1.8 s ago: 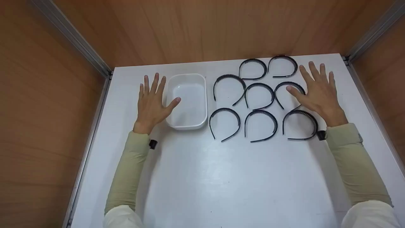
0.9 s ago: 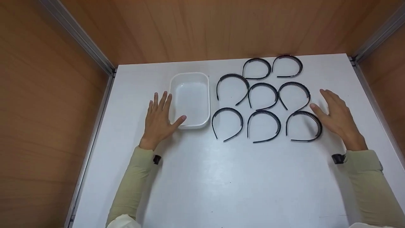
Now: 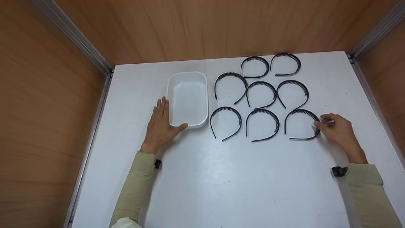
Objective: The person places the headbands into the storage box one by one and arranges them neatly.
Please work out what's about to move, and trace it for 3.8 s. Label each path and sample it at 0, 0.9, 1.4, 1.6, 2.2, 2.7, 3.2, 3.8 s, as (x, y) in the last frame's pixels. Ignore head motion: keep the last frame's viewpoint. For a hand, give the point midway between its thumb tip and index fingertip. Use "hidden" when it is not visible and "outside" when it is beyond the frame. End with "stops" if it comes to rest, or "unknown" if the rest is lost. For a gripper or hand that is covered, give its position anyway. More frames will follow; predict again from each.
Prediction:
black toothed headband: (302, 124) (303, 125) (306, 127) (305, 125) (292, 114) (277, 107) (262, 102) (244, 97)
right hand: (315, 120) (315, 124) (318, 123) (318, 121) (306, 107) (289, 98) (274, 93) (253, 85)

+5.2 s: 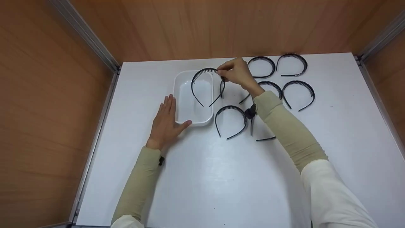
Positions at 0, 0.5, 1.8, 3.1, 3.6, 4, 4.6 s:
black toothed headband: (208, 86) (198, 88) (193, 97) (196, 101) stops
right hand: (214, 71) (203, 72) (196, 83) (199, 82) (203, 82) (215, 83) (239, 88)

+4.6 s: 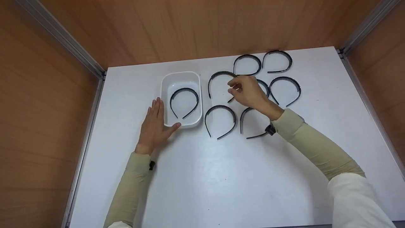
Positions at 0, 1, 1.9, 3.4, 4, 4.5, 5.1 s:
right hand: (225, 88) (259, 99) (268, 114) (268, 119) (269, 118) (267, 114) (264, 110)

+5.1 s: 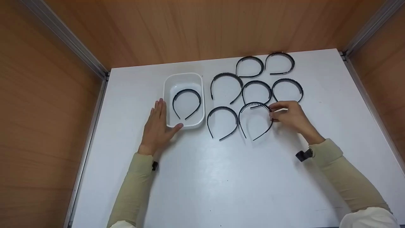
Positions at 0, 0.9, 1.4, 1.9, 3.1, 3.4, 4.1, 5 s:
black toothed headband: (256, 120) (254, 108) (247, 104) (235, 100) (215, 94) (208, 94) (195, 93) (186, 97)
right hand: (266, 112) (266, 99) (258, 96) (246, 92) (226, 85) (219, 84) (204, 82) (195, 86)

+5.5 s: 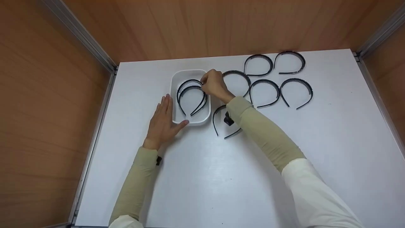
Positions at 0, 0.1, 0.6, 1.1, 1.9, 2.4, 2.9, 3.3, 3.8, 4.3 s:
right hand: (199, 85) (199, 85) (199, 87) (199, 90) (200, 88) (200, 88) (199, 88) (199, 87) (202, 82) (213, 79)

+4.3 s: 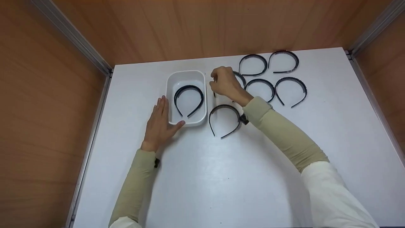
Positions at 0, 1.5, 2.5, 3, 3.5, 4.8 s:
black toothed headband: (225, 120) (225, 120) (225, 121) (226, 121) (226, 121) (229, 112)
right hand: (208, 79) (230, 99) (234, 113) (235, 114) (236, 113) (238, 103)

